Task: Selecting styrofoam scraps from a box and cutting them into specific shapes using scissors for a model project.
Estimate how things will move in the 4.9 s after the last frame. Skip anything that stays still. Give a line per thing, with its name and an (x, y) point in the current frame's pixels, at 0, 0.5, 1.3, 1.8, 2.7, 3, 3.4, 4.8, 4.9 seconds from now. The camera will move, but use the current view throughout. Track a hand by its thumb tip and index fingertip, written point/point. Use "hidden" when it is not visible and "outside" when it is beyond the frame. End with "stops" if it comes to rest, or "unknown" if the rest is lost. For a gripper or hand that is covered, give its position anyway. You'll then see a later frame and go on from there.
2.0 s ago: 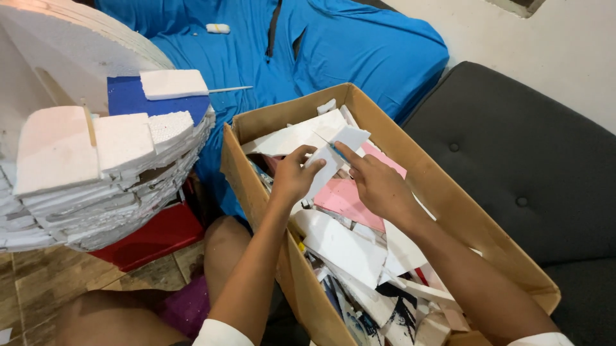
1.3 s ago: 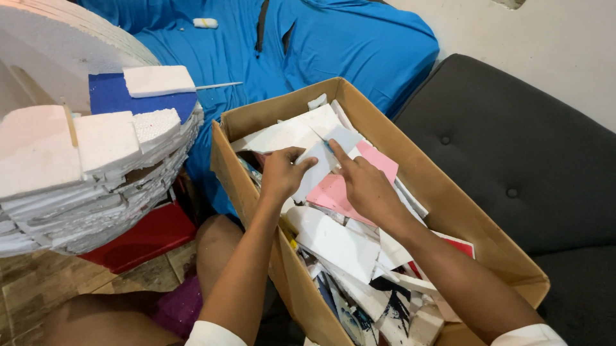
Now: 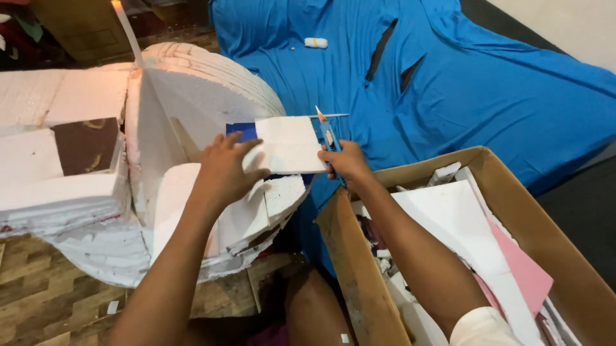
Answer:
white rectangular styrofoam piece: (287, 159) (284, 164) (275, 165) (284, 148) (531, 297) (543, 312) (531, 308) (493, 277) (511, 305)
blue utility knife: (330, 140) (326, 148) (322, 149) (339, 139) outside outside outside (598, 309) outside
left hand: (265, 175)/(261, 143) (259, 178)/(262, 154) (229, 167)/(246, 147) (227, 132)/(219, 108) (520, 301)/(527, 274) (535, 314)/(541, 283) (536, 301)/(520, 271) (520, 265)/(496, 243) (531, 299)/(512, 272)
right hand: (319, 152)/(324, 151) (319, 158)/(321, 158) (318, 162)/(320, 162) (329, 148)/(330, 148) outside outside outside outside/(568, 312) outside/(592, 298)

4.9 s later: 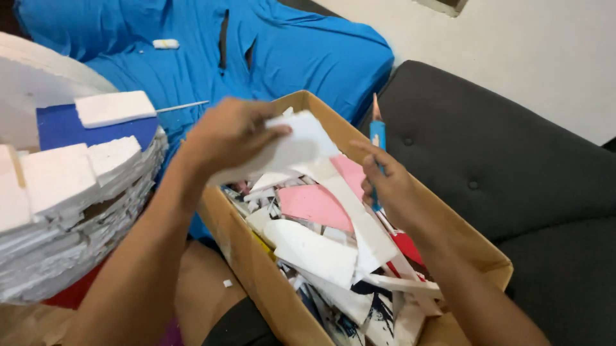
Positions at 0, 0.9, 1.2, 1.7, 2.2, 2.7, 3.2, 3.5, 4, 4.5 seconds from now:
white rectangular styrofoam piece: (284, 144) (320, 167) (310, 161) (312, 161) (313, 168) (311, 175) (311, 177) (311, 178) (311, 175) (308, 169)
blue utility knife: (377, 144) (383, 133) (388, 134) (346, 152) (342, 152) (338, 155) (332, 158) (331, 158) (329, 155) (326, 156)
left hand: (285, 129)/(282, 125) (314, 158)/(306, 152) (298, 135)/(295, 131) (305, 146)/(302, 135) (304, 152)/(301, 142) (310, 152)/(306, 146) (309, 154)/(307, 149) (310, 157)/(310, 153) (311, 154)/(309, 152) (307, 144)/(303, 145)
right hand: (366, 157)/(355, 147) (352, 164)/(365, 166) (372, 163)/(369, 133) (355, 189)/(351, 145) (354, 186)/(348, 144) (350, 189)/(345, 148) (344, 195)/(338, 154) (345, 194)/(338, 154) (342, 193)/(333, 152) (341, 194)/(330, 154)

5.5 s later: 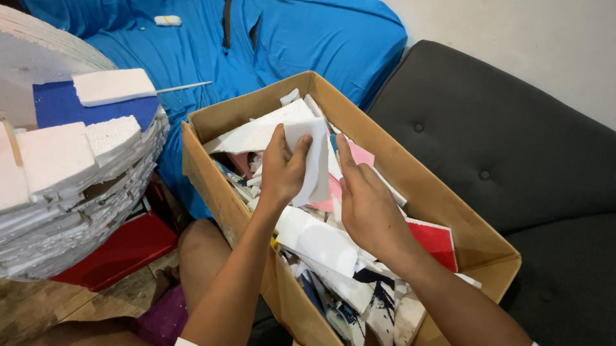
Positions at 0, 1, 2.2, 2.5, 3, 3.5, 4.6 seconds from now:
white rectangular styrofoam piece: (311, 162) (307, 160) (293, 146) (287, 142) (290, 127) (286, 130) (279, 123)
blue utility knife: (334, 143) (324, 151) (309, 160) (308, 167) (316, 156) (309, 167) (319, 174)
left hand: (310, 135)/(308, 137) (304, 135)/(297, 135) (289, 120)/(280, 119) (277, 117)/(271, 118) (300, 153)/(292, 142) (295, 149)/(284, 146) (299, 143)/(287, 136)
right hand: (348, 184)/(340, 139) (340, 191)/(327, 150) (327, 197)/(312, 160) (328, 206)/(313, 167) (333, 189)/(322, 151) (328, 206)/(317, 168) (331, 206)/(323, 172)

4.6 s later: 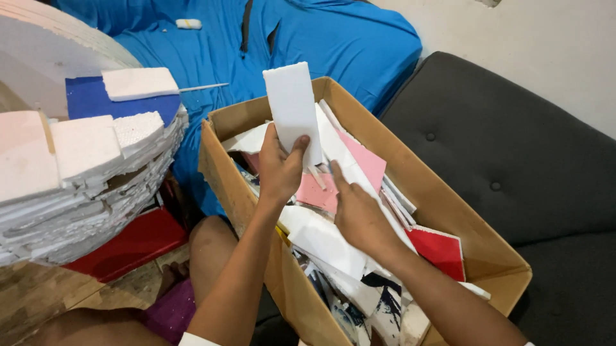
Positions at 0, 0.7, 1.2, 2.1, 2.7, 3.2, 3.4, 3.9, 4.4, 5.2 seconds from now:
white rectangular styrofoam piece: (293, 115) (225, 82) (168, 104) (169, 110) (167, 108) (163, 108) (164, 110) (164, 112) (168, 99) (149, 49)
blue utility knife: (330, 167) (279, 81) (212, 97) (210, 98) (209, 98) (210, 99) (211, 100) (211, 101) (215, 85) outside
left hand: (312, 135)/(300, 128) (153, 85)/(130, 62) (146, 114)/(138, 79) (138, 118)/(133, 95) (132, 105)/(133, 93) (121, 105)/(119, 92) (122, 107)/(122, 94) (125, 110)/(122, 97) (129, 94)/(117, 94) (180, 83)/(178, 77)
right hand: (340, 199)/(334, 166) (268, 87)/(268, 93) (204, 95)/(211, 108) (200, 104)/(207, 115) (200, 101)/(205, 115) (200, 103)/(206, 116) (200, 104)/(207, 116) (199, 106)/(207, 117) (205, 87)/(210, 99) (235, 54)/outside

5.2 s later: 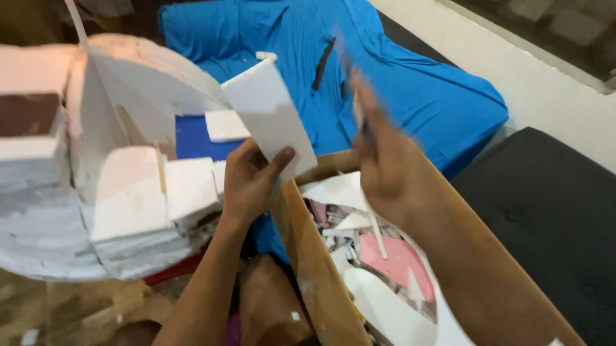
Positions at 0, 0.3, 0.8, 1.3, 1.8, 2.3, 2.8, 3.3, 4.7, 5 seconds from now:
white rectangular styrofoam piece: (269, 118) (292, 126) (305, 138) (312, 152) (327, 165) (347, 178) (350, 175) (359, 173) (250, 141) (249, 146)
blue utility knife: (350, 82) (342, 185) (348, 192) (348, 203) (362, 232) (379, 241) (379, 245) (391, 243) (297, 138) (292, 140)
left hand: (291, 154)/(287, 145) (306, 164)/(301, 145) (317, 176)/(310, 156) (321, 190)/(314, 168) (337, 198)/(323, 185) (356, 215)/(344, 202) (361, 212)/(346, 202) (374, 210)/(357, 206) (222, 146)/(221, 128) (219, 152)/(218, 135)
right hand: (360, 146)/(361, 75) (355, 229)/(353, 173) (359, 234)/(359, 179) (360, 245)/(360, 189) (380, 281)/(371, 219) (395, 290)/(385, 228) (395, 296)/(385, 238) (408, 288)/(399, 237) (287, 140)/(290, 146) (282, 145)/(286, 150)

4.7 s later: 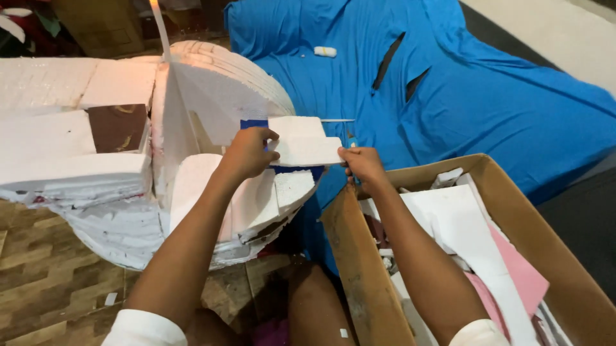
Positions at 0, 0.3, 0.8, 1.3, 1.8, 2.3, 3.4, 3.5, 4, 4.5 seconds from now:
blue utility knife: (352, 147) (347, 150) (348, 148) (350, 148) (408, 145) (489, 262) (462, 286) stops
left hand: (276, 158)/(276, 139) (273, 163)/(273, 145) (273, 164)/(273, 149) (274, 165)/(271, 149) (286, 149)/(283, 133) (304, 169)/(303, 151) (284, 170)/(276, 142) (286, 171)/(280, 144) (278, 162)/(281, 146) (278, 169)/(286, 149)
right hand: (342, 150)/(344, 155) (336, 156)/(340, 159) (332, 160)/(339, 156) (331, 159)/(339, 153) (406, 149)/(409, 120) (488, 275)/(493, 240) (468, 300)/(462, 275) (469, 300)/(461, 274) (467, 300)/(456, 276) (465, 300)/(455, 277)

